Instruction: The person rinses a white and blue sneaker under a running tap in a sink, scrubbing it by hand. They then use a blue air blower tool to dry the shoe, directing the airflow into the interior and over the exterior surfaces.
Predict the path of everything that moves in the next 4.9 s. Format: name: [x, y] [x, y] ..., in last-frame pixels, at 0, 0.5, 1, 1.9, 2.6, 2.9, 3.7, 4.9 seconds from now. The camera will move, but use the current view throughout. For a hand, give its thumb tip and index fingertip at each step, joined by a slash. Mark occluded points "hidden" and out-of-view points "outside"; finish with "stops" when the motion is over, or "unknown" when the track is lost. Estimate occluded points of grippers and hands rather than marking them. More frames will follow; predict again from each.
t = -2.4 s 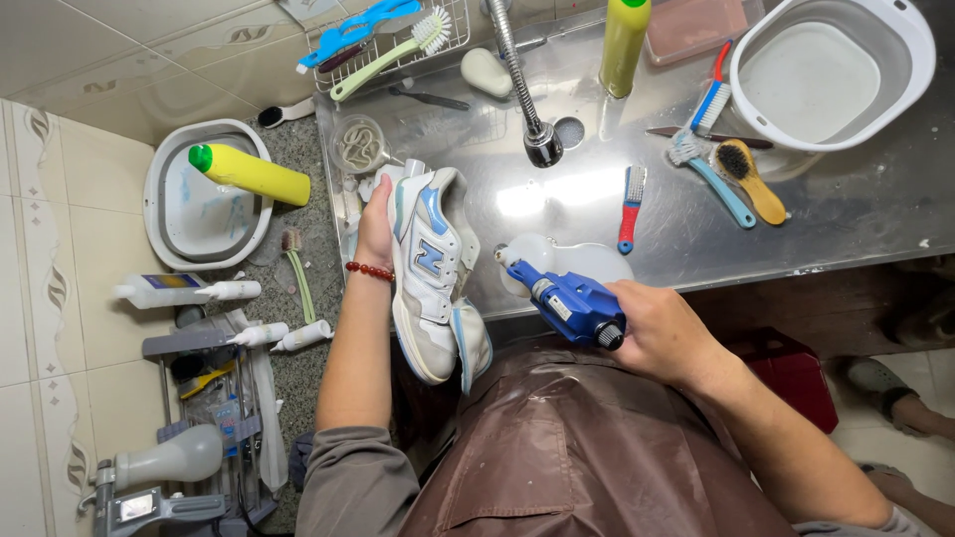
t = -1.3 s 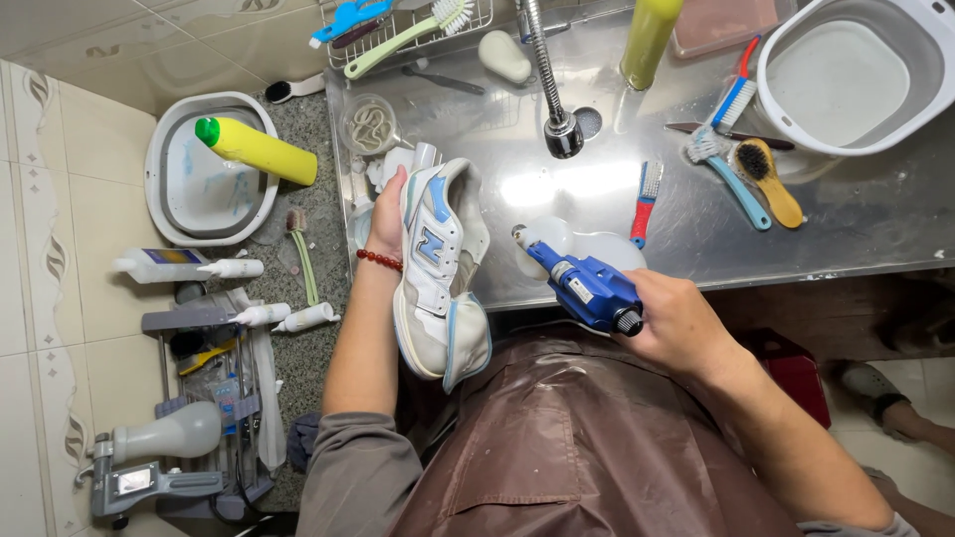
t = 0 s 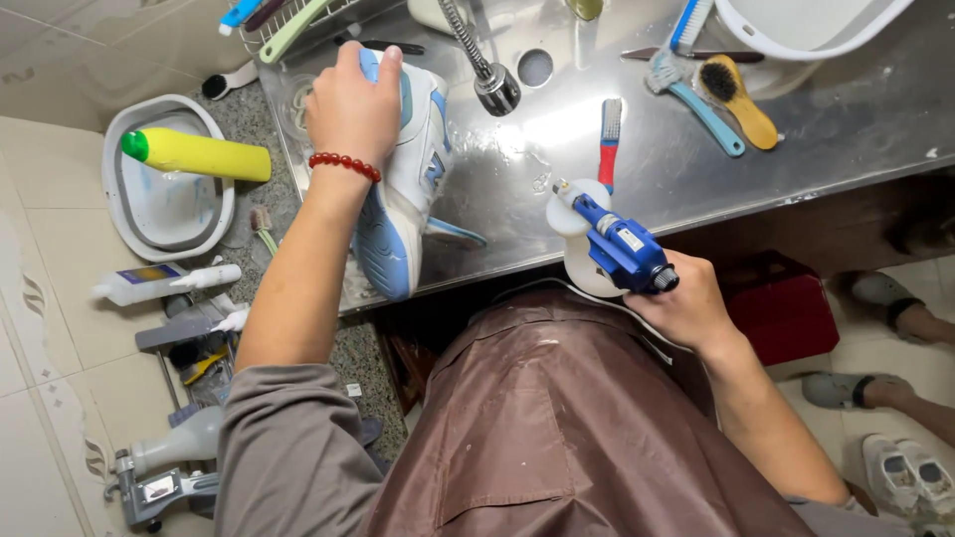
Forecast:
white and blue sneaker: [403, 172] [409, 165] [407, 235] [408, 230] [431, 251] [435, 241] stops
blue spray gun with white bottle: [622, 248] [626, 253] [624, 269] [596, 275] [575, 276] [582, 274] [583, 279] [590, 286]
left hand: [393, 51]/[361, 55] [418, 44]/[381, 53] [345, 133]/[386, 123] [311, 160]/[342, 144] [373, 171]/[392, 177] [373, 166]/[396, 165] [391, 166]/[406, 164] [353, 161]/[390, 145]
right hand: [630, 302]/[628, 277] [633, 303]/[634, 273] [622, 313]/[620, 288] [601, 317]/[588, 288] [588, 318]/[579, 285] [593, 315]/[579, 283] [590, 319]/[583, 287] [592, 331]/[592, 303]

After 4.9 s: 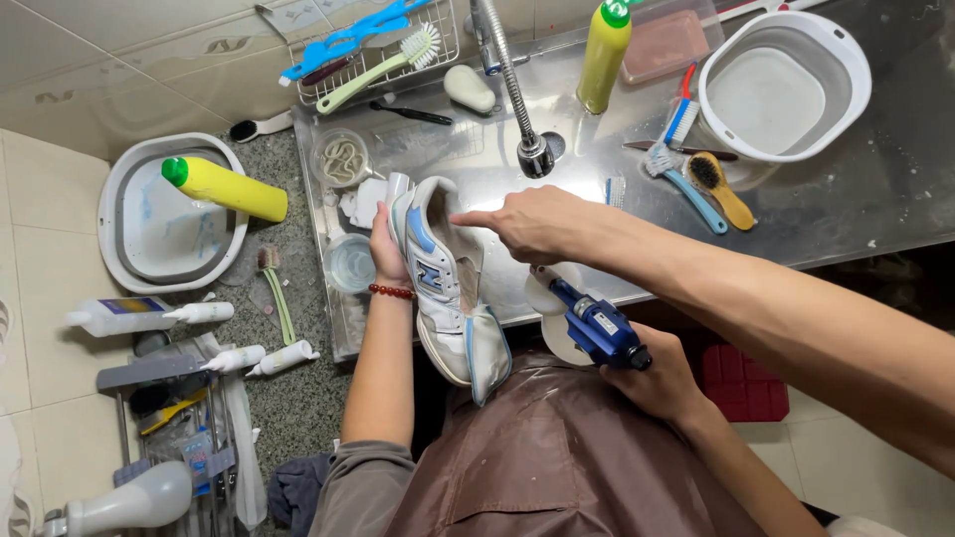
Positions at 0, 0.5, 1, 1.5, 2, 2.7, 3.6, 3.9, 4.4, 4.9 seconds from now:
white and blue sneaker: [443, 280] [438, 280] [432, 278] [429, 291] [429, 290] [428, 292] [435, 304] [433, 302] [438, 305] [436, 291]
blue spray gun with white bottle: [600, 327] [592, 329] [600, 307] [562, 305] [561, 304] [556, 301] [567, 288] [580, 290] [568, 233] [539, 230]
left hand: [376, 204]/[412, 193] [373, 207]/[405, 198] [362, 204]/[392, 201] [361, 203]/[397, 194] [365, 203]/[398, 194] [369, 202]/[402, 193] [389, 210]/[418, 214] [384, 210]/[407, 210] [405, 206]/[427, 205] [393, 186]/[429, 194]
right hand: [602, 369]/[602, 342] [599, 372]/[597, 340] [604, 350]/[591, 324] [588, 339]/[575, 302] [592, 338]/[577, 295] [591, 334]/[578, 295] [585, 322]/[581, 281] [596, 327]/[590, 301] [595, 283]/[593, 260] [573, 268]/[566, 241]

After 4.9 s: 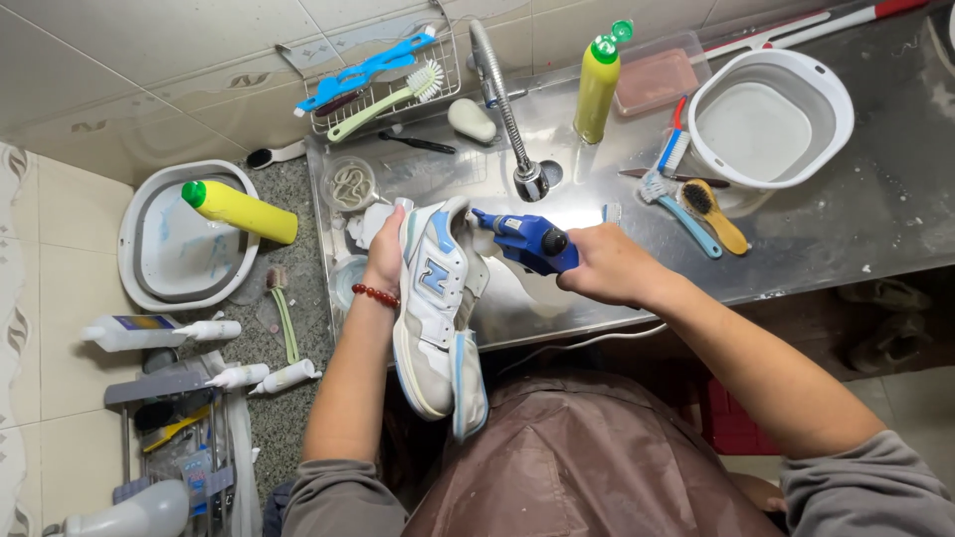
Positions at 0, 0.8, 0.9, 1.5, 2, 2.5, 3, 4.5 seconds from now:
white and blue sneaker: [436, 303] [405, 206] [406, 194] [386, 200] [380, 224] [426, 226] [478, 222] [436, 246]
blue spray gun with white bottle: [533, 243] [542, 288] [537, 285] [529, 281] [560, 302] [565, 301] [613, 289] [579, 299]
left hand: [397, 202]/[431, 210] [321, 164]/[353, 124] [324, 166]/[357, 119] [278, 156]/[324, 107] [281, 199]/[325, 147] [339, 201]/[372, 153] [445, 198]/[421, 180] [350, 226]/[379, 194]
right hand: [564, 279]/[559, 254] [572, 323]/[560, 302] [569, 323]/[557, 301] [556, 319]/[539, 293] [545, 326]/[521, 295] [462, 245]/[464, 237] [541, 222]/[525, 225] [588, 343]/[576, 315]

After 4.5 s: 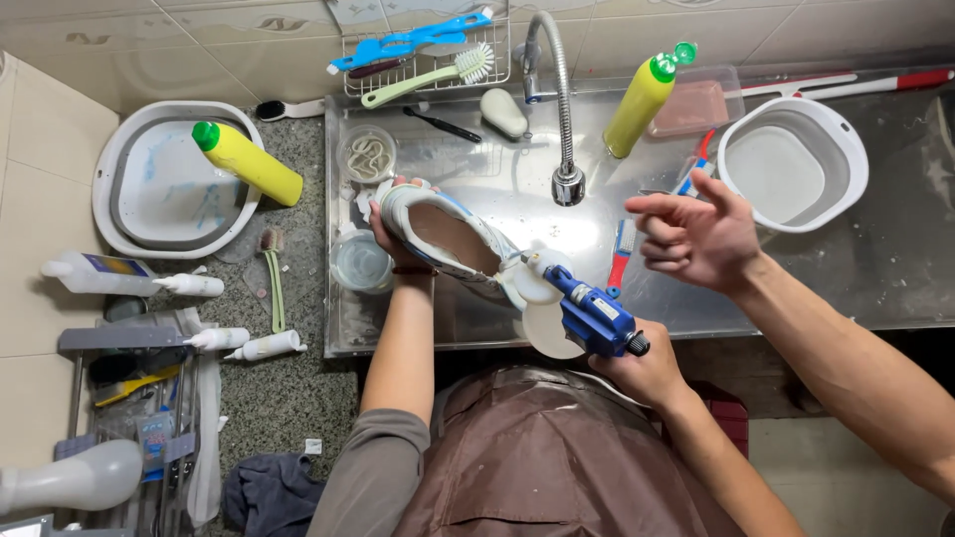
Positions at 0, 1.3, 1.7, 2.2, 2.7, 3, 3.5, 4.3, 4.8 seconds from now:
white and blue sneaker: [452, 243] [458, 243] [459, 244] [453, 245] [444, 268] [447, 268] [443, 273] [423, 251] [413, 247]
blue spray gun with white bottle: [594, 318] [564, 300] [563, 304] [565, 311] [565, 321] [562, 318] [558, 328] [557, 346] [532, 356]
left hand: [369, 208]/[404, 181] [402, 188]/[428, 174] [402, 186]/[428, 173] [388, 182]/[419, 170] [415, 182]/[442, 191] [420, 185]/[443, 195] [423, 185]/[443, 199] [364, 176]/[404, 169] [336, 195]/[375, 174]
right hand: [597, 362]/[588, 333] [577, 337]/[571, 317] [578, 343]/[576, 320] [578, 353]/[579, 321] [577, 360]/[577, 323] [575, 353]/[576, 320] [571, 361]/[575, 335] [578, 376]/[569, 332] [551, 381]/[545, 340]

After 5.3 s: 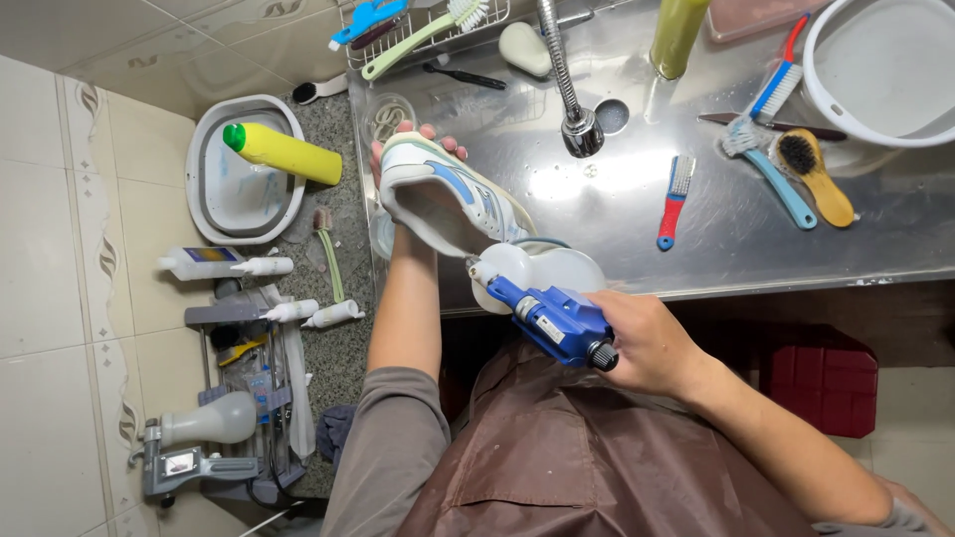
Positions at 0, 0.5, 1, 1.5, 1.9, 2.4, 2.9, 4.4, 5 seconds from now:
white and blue sneaker: [451, 195] [453, 198] [456, 196] [457, 191] [474, 171] [467, 182] [470, 210] [475, 190] [479, 173]
blue spray gun with white bottle: [560, 322] [561, 317] [572, 309] [609, 281] [609, 272] [623, 261] [602, 249] [634, 310] [628, 286]
left hand: [371, 149]/[406, 124] [380, 147]/[417, 128] [384, 143]/[420, 122] [380, 121]/[415, 111] [439, 80]/[439, 74] [449, 63]/[451, 93] [454, 109]/[469, 127] [413, 160]/[447, 127] [421, 125]/[436, 102]
right hand: [575, 349]/[567, 301] [576, 354]/[571, 300] [583, 345]/[581, 304] [616, 320]/[601, 289] [620, 312]/[611, 281] [623, 303]/[632, 277] [614, 287]/[617, 253] [638, 336]/[639, 300] [629, 317]/[639, 275]

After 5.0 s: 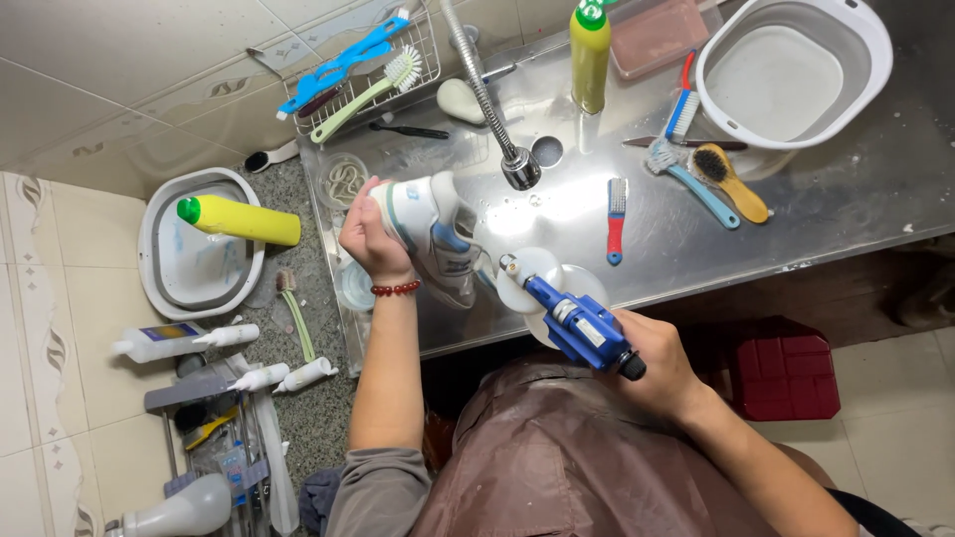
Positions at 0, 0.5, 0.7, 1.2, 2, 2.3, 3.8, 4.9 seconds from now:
white and blue sneaker: [433, 236] [426, 229] [427, 232] [420, 234] [442, 251] [447, 258] [357, 284] [556, 238]
blue spray gun with white bottle: [583, 328] [600, 316] [605, 319] [611, 317] [582, 301] [589, 304] [578, 298] [517, 290]
left hand: [371, 200]/[384, 176] [325, 222]/[348, 194] [322, 226]/[345, 199] [320, 246]/[343, 204] [352, 229]/[380, 198] [361, 233]/[392, 202] [251, 306]/[268, 266] [436, 188]/[471, 156]
right hand: [589, 358]/[592, 317] [604, 353]/[601, 322] [605, 353]/[600, 323] [613, 359]/[603, 330] [597, 344]/[595, 323] [602, 346]/[593, 323] [586, 337]/[591, 320] [506, 304]/[514, 270]

